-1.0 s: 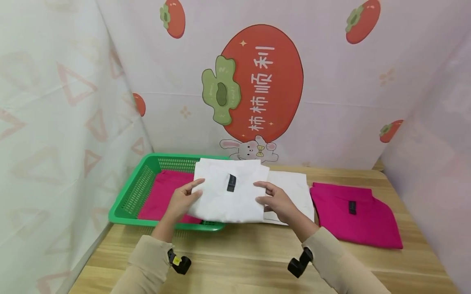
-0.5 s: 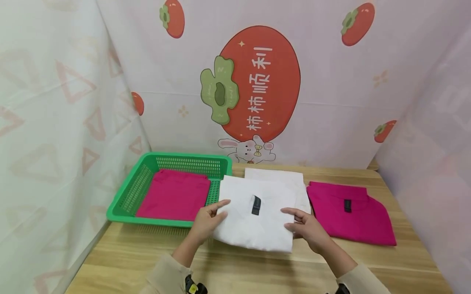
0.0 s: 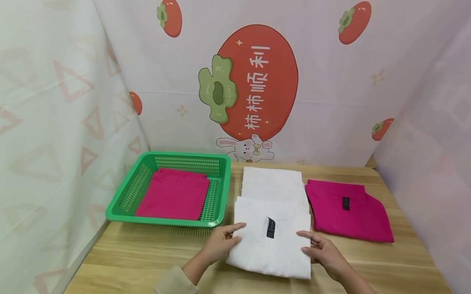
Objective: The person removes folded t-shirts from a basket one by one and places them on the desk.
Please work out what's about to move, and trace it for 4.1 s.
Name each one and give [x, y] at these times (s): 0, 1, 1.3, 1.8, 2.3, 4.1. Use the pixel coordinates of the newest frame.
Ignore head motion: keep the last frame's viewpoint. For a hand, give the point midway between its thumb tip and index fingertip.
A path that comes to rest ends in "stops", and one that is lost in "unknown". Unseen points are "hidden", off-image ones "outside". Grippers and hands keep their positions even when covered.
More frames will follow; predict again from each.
folded white t-shirt with black label: [271, 238] [266, 253] [267, 254] [270, 249] stops
left hand: [244, 232] [241, 253] [240, 253] [230, 242] [218, 224] [153, 203]
right hand: [300, 243] [297, 261] [298, 262] [311, 241] [272, 213] [193, 202]

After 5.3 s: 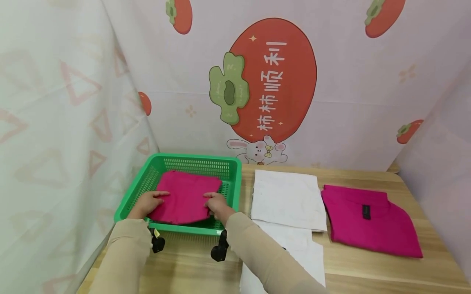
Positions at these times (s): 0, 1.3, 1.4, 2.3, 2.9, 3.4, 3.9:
folded plain magenta t-shirt: [185, 198] [224, 194] [233, 197] [330, 242] [380, 271] [398, 288] [389, 289]
left hand: [164, 199] [201, 190] [210, 192] [304, 230] [353, 259] [373, 290] outside
right hand: [204, 201] [249, 193] [258, 196] [363, 250] [421, 289] outside outside

